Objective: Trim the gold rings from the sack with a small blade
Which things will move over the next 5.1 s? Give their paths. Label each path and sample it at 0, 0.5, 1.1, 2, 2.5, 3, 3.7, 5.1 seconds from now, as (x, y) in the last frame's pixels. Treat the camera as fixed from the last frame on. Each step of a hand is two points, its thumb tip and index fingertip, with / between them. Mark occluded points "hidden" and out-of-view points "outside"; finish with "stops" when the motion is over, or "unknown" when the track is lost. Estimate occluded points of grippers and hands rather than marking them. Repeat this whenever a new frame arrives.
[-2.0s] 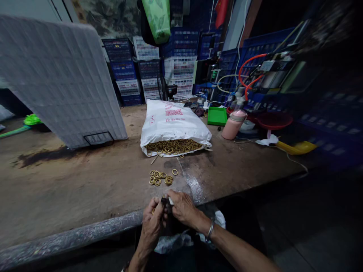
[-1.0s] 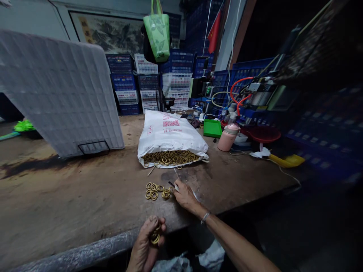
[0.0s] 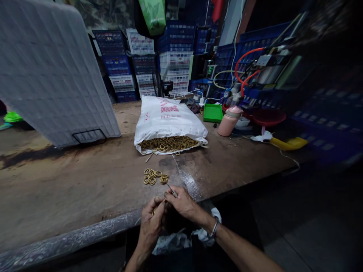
small blade with white handle: (172, 190) (172, 191) (167, 203) (170, 179) (165, 175) (173, 173) (169, 180) (164, 191)
gold ring: hidden hidden hidden hidden (162, 180) (168, 177) (162, 186) (157, 191)
left hand: (166, 202)/(167, 205) (164, 202)/(166, 208) (164, 202)/(163, 210) (176, 219)/(177, 228) (176, 220)/(174, 220) (171, 217)/(173, 229) (163, 189)/(164, 191) (158, 192)/(158, 194)
right hand: (166, 195)/(169, 201) (165, 193)/(166, 201) (173, 206)/(166, 203) (174, 183)/(170, 179) (166, 178)/(165, 175) (171, 176)/(170, 175) (163, 180)/(165, 186) (170, 197)/(161, 192)

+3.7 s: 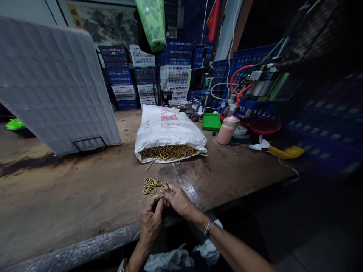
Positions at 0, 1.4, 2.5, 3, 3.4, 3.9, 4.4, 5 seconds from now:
small blade with white handle: (170, 190) (164, 202) (169, 195) (165, 200) (168, 193) stops
gold ring: hidden hidden (159, 201) (158, 208) (159, 207) (160, 208) (160, 208) (159, 205)
left hand: (164, 200)/(165, 201) (158, 202)/(159, 205) (155, 202)/(155, 207) (157, 203)/(157, 205) (159, 202)/(160, 205) (158, 205)/(157, 205) (158, 207)/(158, 209) (157, 206)/(159, 209)
right hand: (164, 190)/(165, 197) (171, 208)/(161, 203) (162, 197)/(164, 202) (160, 200)/(160, 202) (161, 196)/(163, 202) (161, 198)/(163, 203) (160, 199)/(161, 203) (162, 196)/(161, 202)

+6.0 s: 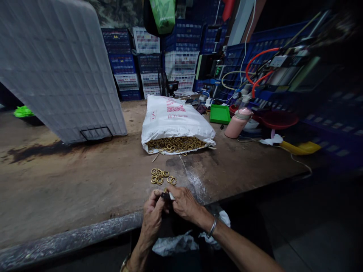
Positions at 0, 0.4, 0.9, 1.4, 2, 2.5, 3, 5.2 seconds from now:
small blade with white handle: (169, 196) (171, 187) (174, 178) (178, 183) (174, 190) (173, 189) (175, 188) (180, 185)
gold ring: (166, 192) (165, 194) (161, 206) (162, 208) hidden hidden hidden hidden
gold ring: (174, 181) (173, 183) (172, 186) (171, 189) (164, 194) (166, 198) (166, 196) hidden
left hand: (165, 195)/(165, 198) (165, 196)/(164, 198) (162, 194)/(162, 199) (163, 194)/(162, 196) (164, 197)/(164, 198) (164, 197)/(165, 201) (165, 197)/(164, 201) (194, 247)/(195, 237)
right hand: (176, 200)/(167, 197) (180, 193)/(173, 188) (176, 181)/(175, 179) (173, 183)/(173, 186) (167, 190)/(168, 193) (167, 190)/(169, 197) (170, 188)/(169, 195) (188, 191)/(180, 185)

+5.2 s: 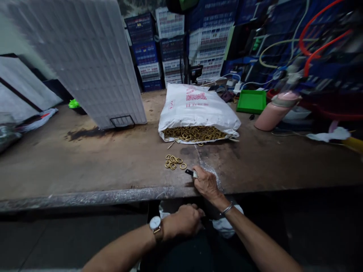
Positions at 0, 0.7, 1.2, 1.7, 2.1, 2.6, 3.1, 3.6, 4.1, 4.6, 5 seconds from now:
small blade with white handle: (192, 173) (192, 175) (192, 176) (192, 177) (192, 176) (189, 173) (186, 164) (189, 165) (195, 169) (191, 170) (191, 168)
gold ring: (183, 166) (183, 166) (183, 166) (183, 166) (183, 166) (183, 166) (183, 166) (188, 169) (188, 174) (183, 173) (183, 173)
left hand: (200, 228)/(202, 220) (201, 214)/(202, 213) (202, 213)/(203, 213) (201, 213)/(202, 213) (201, 214)/(202, 213) (201, 212)/(204, 212) (204, 214)/(206, 209) (183, 179)/(184, 180) (189, 171)/(186, 172) (185, 173)/(181, 172) (182, 173)/(184, 177)
right hand: (199, 179)/(192, 173) (200, 180)/(193, 175) (200, 180)/(192, 175) (200, 180)/(192, 175) (200, 180)/(192, 176) (195, 176)/(190, 171) (190, 167)/(188, 166) (192, 169)/(190, 167) (190, 171)/(187, 170) (184, 171)/(184, 173) (183, 169)/(184, 174)

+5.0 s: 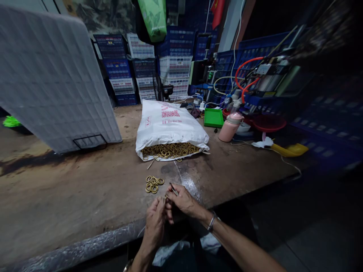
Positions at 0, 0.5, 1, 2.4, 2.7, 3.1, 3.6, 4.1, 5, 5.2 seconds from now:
small blade with white handle: (174, 190) (173, 194) (168, 204) (162, 178) (165, 181) (169, 189) (169, 192) (165, 202) (161, 203) (167, 191)
gold ring: (166, 199) (166, 201) (163, 201) (153, 217) hidden hidden hidden hidden hidden hidden
gold ring: (161, 181) (161, 181) (161, 181) (161, 181) (162, 185) (161, 201) (162, 203) (159, 201) (155, 203) (156, 207)
left hand: (165, 198)/(168, 202) (166, 202)/(168, 211) (163, 203)/(164, 210) (154, 205)/(156, 208) (157, 202)/(156, 199) (159, 205)/(162, 201) (160, 202)/(162, 209) (158, 201)/(159, 206) (155, 203)/(157, 208) (155, 206)/(156, 211)
right hand: (166, 193)/(167, 197) (167, 196)/(168, 201) (176, 209)/(166, 206) (164, 181)/(163, 180) (163, 185)/(163, 187) (163, 197)/(162, 201) (162, 196)/(166, 201) (170, 206)/(162, 203) (167, 206)/(161, 201) (173, 198)/(168, 194)

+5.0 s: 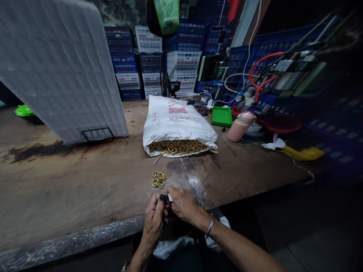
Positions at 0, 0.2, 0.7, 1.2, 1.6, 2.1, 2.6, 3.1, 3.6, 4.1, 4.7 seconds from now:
small blade with white handle: (167, 198) (174, 187) (168, 198) (173, 184) (165, 173) (173, 174) (175, 187) (174, 188) (168, 197) (171, 174) (165, 173)
gold ring: (162, 198) (164, 201) (162, 197) (169, 205) (158, 203) (158, 213) hidden hidden hidden hidden hidden
gold ring: hidden hidden hidden hidden hidden hidden (167, 192) (167, 194) (162, 196) (164, 219) (156, 211)
left hand: (164, 198)/(165, 203) (163, 200)/(164, 206) (162, 199)/(165, 204) (165, 203)/(169, 211) (157, 200)/(159, 200) (160, 197)/(161, 201) unknown
right hand: (173, 201)/(168, 196) (180, 194)/(174, 190) (175, 202)/(167, 197) (179, 189)/(175, 186) (167, 176)/(165, 174) (177, 178)/(175, 176) (168, 188)/(169, 189) (167, 186)/(169, 195) (176, 202)/(168, 198) (175, 180)/(172, 178) (165, 177)/(164, 176)

